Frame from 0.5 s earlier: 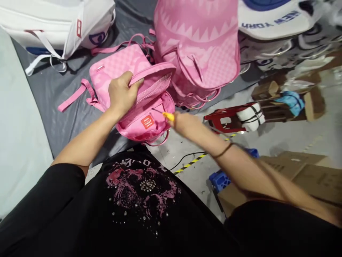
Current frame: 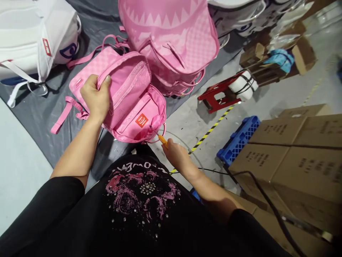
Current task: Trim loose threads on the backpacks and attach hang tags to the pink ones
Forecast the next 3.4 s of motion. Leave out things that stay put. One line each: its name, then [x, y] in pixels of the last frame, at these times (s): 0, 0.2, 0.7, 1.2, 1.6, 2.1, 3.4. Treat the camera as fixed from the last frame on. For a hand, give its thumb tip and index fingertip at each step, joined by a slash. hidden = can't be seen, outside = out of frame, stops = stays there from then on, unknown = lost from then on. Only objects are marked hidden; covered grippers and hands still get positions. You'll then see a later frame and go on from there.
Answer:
pink backpack: [122, 94] [123, 94] [120, 96] [117, 94] [117, 94] [116, 95] [123, 102]
yellow corded thread-trimming tool: [163, 141] [154, 130] [164, 104] [173, 111] [171, 104] [151, 87] [160, 90]
left hand: [109, 77]/[101, 91] [112, 78]/[106, 88] [123, 93]/[120, 84] [114, 92]/[110, 87] [118, 95]/[110, 86] [161, 141]/[164, 132] [155, 145]/[156, 139]
right hand: [163, 143]/[166, 144] [153, 135]/[156, 135] [163, 112]/[164, 108] [169, 118]/[173, 115] [164, 111]/[164, 110] [149, 94]/[154, 92] [158, 99]/[158, 95]

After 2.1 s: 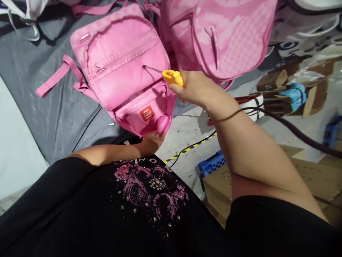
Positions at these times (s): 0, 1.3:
pink backpack: [126, 73] [133, 84]
yellow corded thread-trimming tool: [173, 78] [183, 85]
left hand: [159, 141]/[165, 132] [152, 142]/[154, 136]
right hand: [168, 86]/[173, 84] [176, 96]/[176, 90]

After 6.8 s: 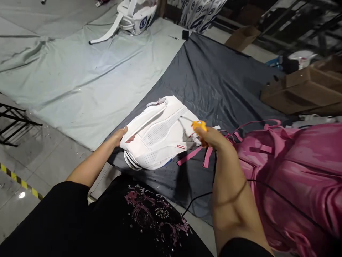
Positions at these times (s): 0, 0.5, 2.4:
white backpack with blue shark-mouth print: [158, 133] [161, 133] [170, 138]
left hand: [127, 128]/[132, 133] [143, 135]/[140, 125] [140, 133]/[152, 142]

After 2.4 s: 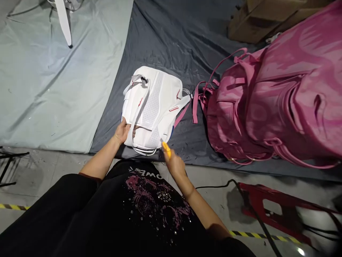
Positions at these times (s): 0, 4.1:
white backpack with blue shark-mouth print: [152, 109] [169, 129]
left hand: [123, 116]/[138, 120] [187, 151]/[181, 149]

